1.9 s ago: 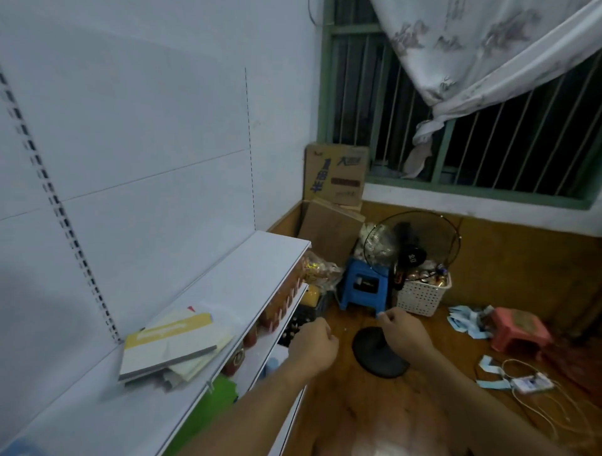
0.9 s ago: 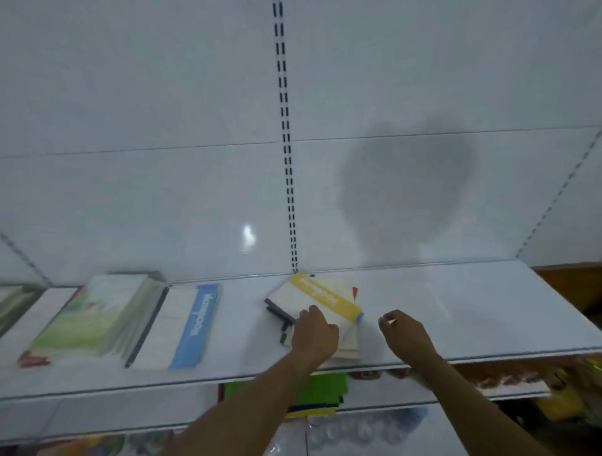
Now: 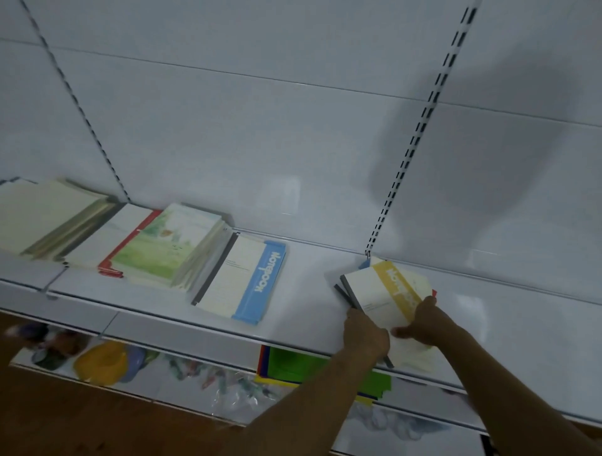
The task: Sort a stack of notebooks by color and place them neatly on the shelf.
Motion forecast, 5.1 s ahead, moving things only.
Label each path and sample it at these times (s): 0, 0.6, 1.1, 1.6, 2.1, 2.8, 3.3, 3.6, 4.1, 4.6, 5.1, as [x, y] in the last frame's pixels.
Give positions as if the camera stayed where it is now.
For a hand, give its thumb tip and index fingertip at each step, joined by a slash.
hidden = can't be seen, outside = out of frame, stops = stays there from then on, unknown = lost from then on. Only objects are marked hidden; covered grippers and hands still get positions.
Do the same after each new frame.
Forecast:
white notebooks with yellow band: [386, 299] [330, 266] outside outside outside outside outside outside outside stops
left hand: [382, 329]/[359, 314] [330, 306]/[322, 289] outside outside outside outside outside outside outside [67, 409]/[106, 392] outside
right hand: [387, 330]/[436, 296] [347, 272]/[363, 275] [1, 355]/[15, 352] outside outside outside outside outside [9, 188]/[39, 198] outside outside

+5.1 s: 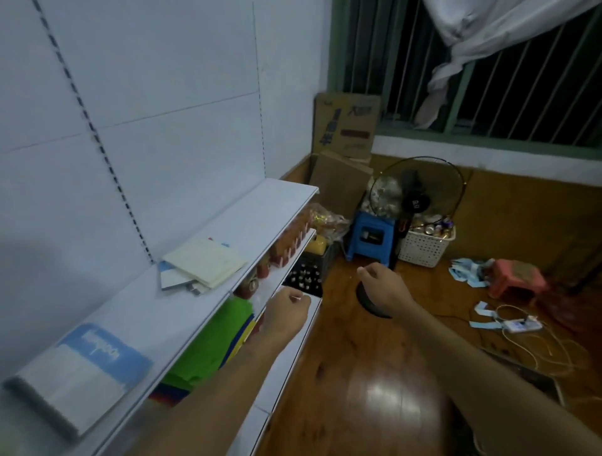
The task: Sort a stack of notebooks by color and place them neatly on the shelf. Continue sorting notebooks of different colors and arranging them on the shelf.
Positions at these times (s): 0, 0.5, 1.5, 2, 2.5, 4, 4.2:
few cream speckled notebooks: [206, 260] [206, 260] [218, 255] [192, 254] outside hidden hidden
left hand: [307, 294]/[304, 295] [302, 228]/[300, 234] [217, 264]/[223, 273] [207, 269]/[198, 271] outside unknown
right hand: [359, 265]/[361, 271] [342, 214]/[343, 220] [241, 249]/[246, 252] [208, 245]/[213, 255] outside unknown

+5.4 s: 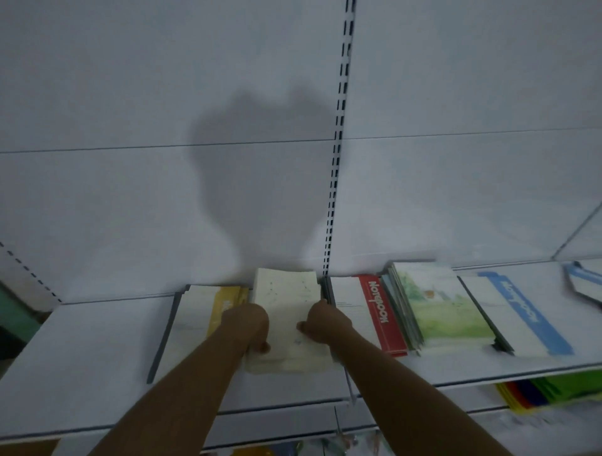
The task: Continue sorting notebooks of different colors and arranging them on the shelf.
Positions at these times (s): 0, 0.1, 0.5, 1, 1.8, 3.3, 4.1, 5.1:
white notebooks with blue band: [585, 280] [585, 280] [585, 280] [585, 280] [585, 280] [598, 302] [505, 309] [502, 310]
left hand: [269, 345]/[250, 332] [269, 345]/[251, 331] [300, 297]/[291, 291] outside outside outside [526, 322]/[513, 315] outside
right hand: [297, 320]/[315, 313] [300, 320]/[319, 308] [321, 301]/[340, 289] outside outside outside [560, 306]/[552, 302] outside

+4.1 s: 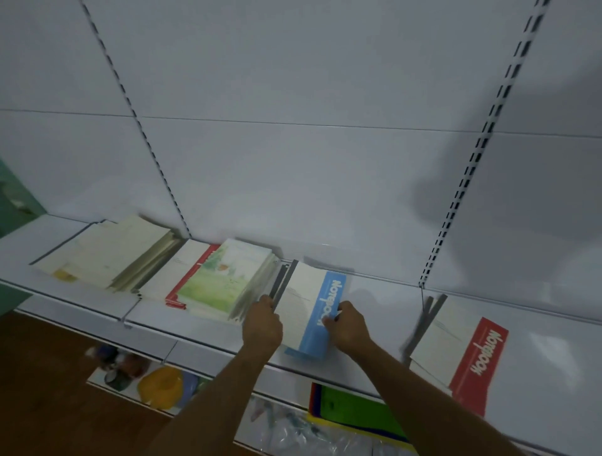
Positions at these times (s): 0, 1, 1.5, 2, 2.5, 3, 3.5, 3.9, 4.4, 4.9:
white notebooks with blue band: [309, 308] [297, 302] stops
white notebooks with red band: [458, 353] [456, 350] [442, 355] [271, 344] outside outside [73, 268] [160, 247] [183, 270] [184, 272]
left hand: [274, 314]/[271, 306] [436, 350]/[422, 333] [439, 357]/[423, 347] [258, 390]/[243, 360] outside outside [18, 278]/[25, 265] [117, 246]/[124, 233] [150, 267]/[159, 253] [96, 232]/[99, 228]
right hand: [325, 315]/[334, 311] [501, 362]/[509, 375] [481, 352]/[476, 370] [290, 334]/[293, 327] outside outside [66, 252]/[84, 248] [145, 237]/[156, 238] [176, 257]/[185, 261] [123, 231]/[135, 229]

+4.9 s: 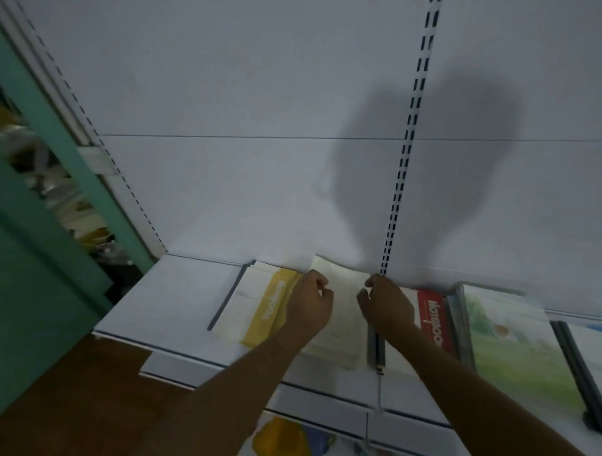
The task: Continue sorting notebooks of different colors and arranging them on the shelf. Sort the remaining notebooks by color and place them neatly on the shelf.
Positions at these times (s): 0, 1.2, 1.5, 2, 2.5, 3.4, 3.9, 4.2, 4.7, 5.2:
white notebooks with yellow band: [254, 303] [248, 307] [239, 270] [216, 266] [217, 276] [198, 286] [202, 288] [209, 296] [217, 301] [222, 307]
stack of yellow-banded notebooks: [258, 307] [247, 311] [239, 270] [218, 262] [219, 270] [201, 280] [205, 282] [212, 289] [220, 294] [224, 302]
left hand: [327, 289]/[326, 283] [245, 286]/[239, 290] [230, 254]/[228, 249] [205, 231]/[211, 240] [201, 240]/[214, 235] [171, 251]/[202, 252] [173, 251]/[203, 252] [173, 265]/[204, 264] [182, 272]/[205, 275] [187, 282]/[204, 280]
right hand: [361, 286]/[366, 282] [250, 289]/[276, 301] [260, 250]/[267, 257] [235, 234]/[240, 248] [253, 251]/[237, 261] [222, 260]/[219, 263] [240, 263]/[222, 268] [248, 271]/[231, 271] [255, 288]/[234, 285] [258, 303]/[237, 302]

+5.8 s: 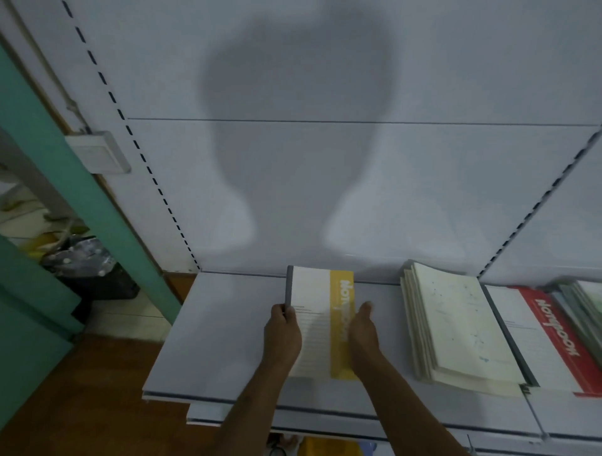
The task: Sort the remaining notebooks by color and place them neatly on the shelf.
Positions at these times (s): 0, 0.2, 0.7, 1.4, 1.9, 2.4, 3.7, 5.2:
white notebooks with yellow band: [322, 322] [311, 321] [288, 325] stops
few cream speckled notebooks: [465, 325] [465, 325] [465, 325] [466, 325] [460, 328] [454, 313] [462, 333] [462, 332]
stack of yellow-banded notebooks: [322, 322] [311, 321] [288, 325] stops
thick stack of cream notebooks: [460, 331] [460, 331] [460, 331] [466, 335] [461, 337] [455, 298] [458, 305] [459, 309]
left hand: [289, 304]/[292, 310] [281, 302]/[282, 314] [265, 307]/[248, 315] [456, 303]/[433, 318] [453, 327]/[443, 328] [425, 328]/[403, 270] [443, 354]/[398, 281] [432, 340]/[405, 279]
right hand: [366, 301]/[341, 318] [338, 318]/[334, 325] [327, 311]/[333, 303] [471, 306]/[475, 313] [460, 299]/[461, 311] [474, 297]/[462, 269] [463, 336]/[464, 291] [470, 341]/[456, 304]

